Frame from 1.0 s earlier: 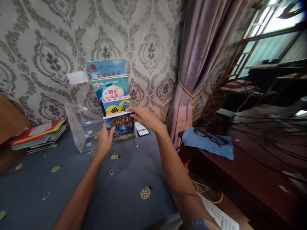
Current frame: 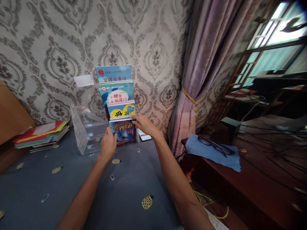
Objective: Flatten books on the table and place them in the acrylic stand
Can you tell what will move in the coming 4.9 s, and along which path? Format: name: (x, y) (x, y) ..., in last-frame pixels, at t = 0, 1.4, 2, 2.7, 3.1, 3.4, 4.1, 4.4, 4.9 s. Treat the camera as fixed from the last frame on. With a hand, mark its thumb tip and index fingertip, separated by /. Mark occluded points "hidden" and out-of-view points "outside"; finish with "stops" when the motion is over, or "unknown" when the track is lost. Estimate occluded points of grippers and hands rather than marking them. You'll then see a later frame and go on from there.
left hand: (115, 133)/(112, 128) (116, 138)/(115, 135) (116, 138)/(115, 136) (115, 134)/(113, 127) (114, 132)/(111, 123) (113, 132)/(111, 123) (113, 133)/(111, 122) (114, 132)/(111, 123) (115, 123)/(109, 111)

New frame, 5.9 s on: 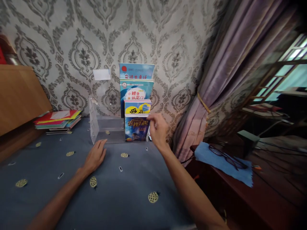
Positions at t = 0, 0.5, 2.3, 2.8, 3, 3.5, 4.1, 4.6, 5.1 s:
thin red book with pale panel: (58, 116) (58, 116) hidden hidden hidden (54, 115) (52, 117) (52, 118) (51, 120)
left hand: (105, 148)/(109, 140) (102, 152)/(107, 151) unknown
right hand: (150, 122)/(144, 120) (100, 174)/(96, 180) (81, 182)/(79, 185) (81, 181)/(80, 184) (81, 181)/(79, 185) (84, 180)/(81, 184) stops

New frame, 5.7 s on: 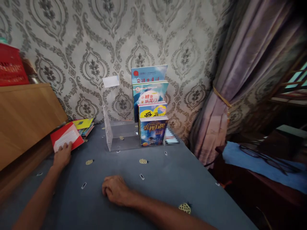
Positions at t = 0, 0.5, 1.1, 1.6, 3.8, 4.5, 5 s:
thin red book with pale panel: (66, 138) (66, 146) (67, 149) (67, 153) (74, 168) (75, 171) (77, 173)
left hand: (68, 153)/(71, 143) (67, 160)/(69, 151) (69, 160)/(70, 153) (70, 164)/(71, 157) (73, 162)/(73, 158) (75, 164)/(75, 159) (78, 167)/(78, 161)
right hand: (107, 191)/(104, 198) (106, 190)/(103, 197) (106, 190)/(103, 197) (107, 191)/(104, 198) (138, 179)/(134, 184) stops

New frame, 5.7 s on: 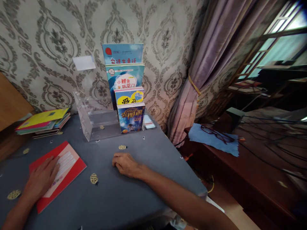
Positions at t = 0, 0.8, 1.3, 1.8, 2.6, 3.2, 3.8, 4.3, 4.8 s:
thin red book with pale panel: (58, 172) (67, 179) (77, 182) (86, 183) (111, 176) (119, 168) (124, 163) stops
left hand: (56, 165)/(58, 157) (67, 172)/(70, 160) (75, 176)/(80, 163) (85, 176)/(89, 163) (110, 168)/(113, 158) (118, 161)/(121, 152) (123, 157)/(125, 149) (123, 157)/(125, 149) (126, 151)/(126, 148)
right hand: (116, 163)/(113, 168) (116, 162)/(113, 167) (119, 160)/(115, 164) (120, 156)/(115, 154) (130, 151)/(125, 148) (134, 143)/(127, 141) stops

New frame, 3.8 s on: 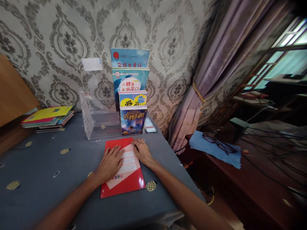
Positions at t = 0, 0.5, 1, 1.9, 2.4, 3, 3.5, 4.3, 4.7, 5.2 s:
thin red book with pale panel: (122, 165) (122, 164) (122, 164) (122, 165) (120, 166) (119, 166) (117, 167) stops
left hand: (121, 158)/(125, 151) (122, 158)/(124, 151) (125, 153)/(126, 150) (125, 150)/(127, 146) (125, 151)/(128, 147) (125, 152)/(128, 148) (131, 149)/(130, 151) (135, 150)/(134, 149) (135, 150)/(133, 148) (138, 152)/(133, 149)
right hand: (134, 146)/(129, 144) (134, 147)/(129, 144) (134, 147)/(129, 144) (128, 147)/(125, 142) (129, 146)/(129, 140) (135, 142)/(131, 139) (135, 144)/(135, 143) stops

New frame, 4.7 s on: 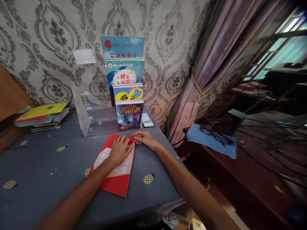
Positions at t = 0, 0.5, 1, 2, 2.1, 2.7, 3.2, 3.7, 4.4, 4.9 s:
thin red book with pale panel: (114, 162) (113, 162) (113, 162) (115, 159) (115, 159) (116, 158) (115, 158) (110, 162) (104, 163) (104, 163)
left hand: (132, 145)/(130, 143) (135, 147)/(130, 144) (137, 151)/(132, 144) (128, 196)/(132, 174) (128, 193)/(131, 175) (125, 180)/(130, 179) (123, 180)/(128, 180) (121, 169)/(119, 165) (131, 150)/(129, 149) (129, 148)/(128, 151)
right hand: (132, 138)/(132, 137) (132, 139)/(132, 137) (132, 139)/(131, 137) (133, 138)/(132, 136) (133, 138)/(132, 136) (133, 137)/(132, 137) (133, 137)/(132, 136) (132, 141)/(134, 139) (126, 143)/(133, 147) (127, 140)/(131, 144)

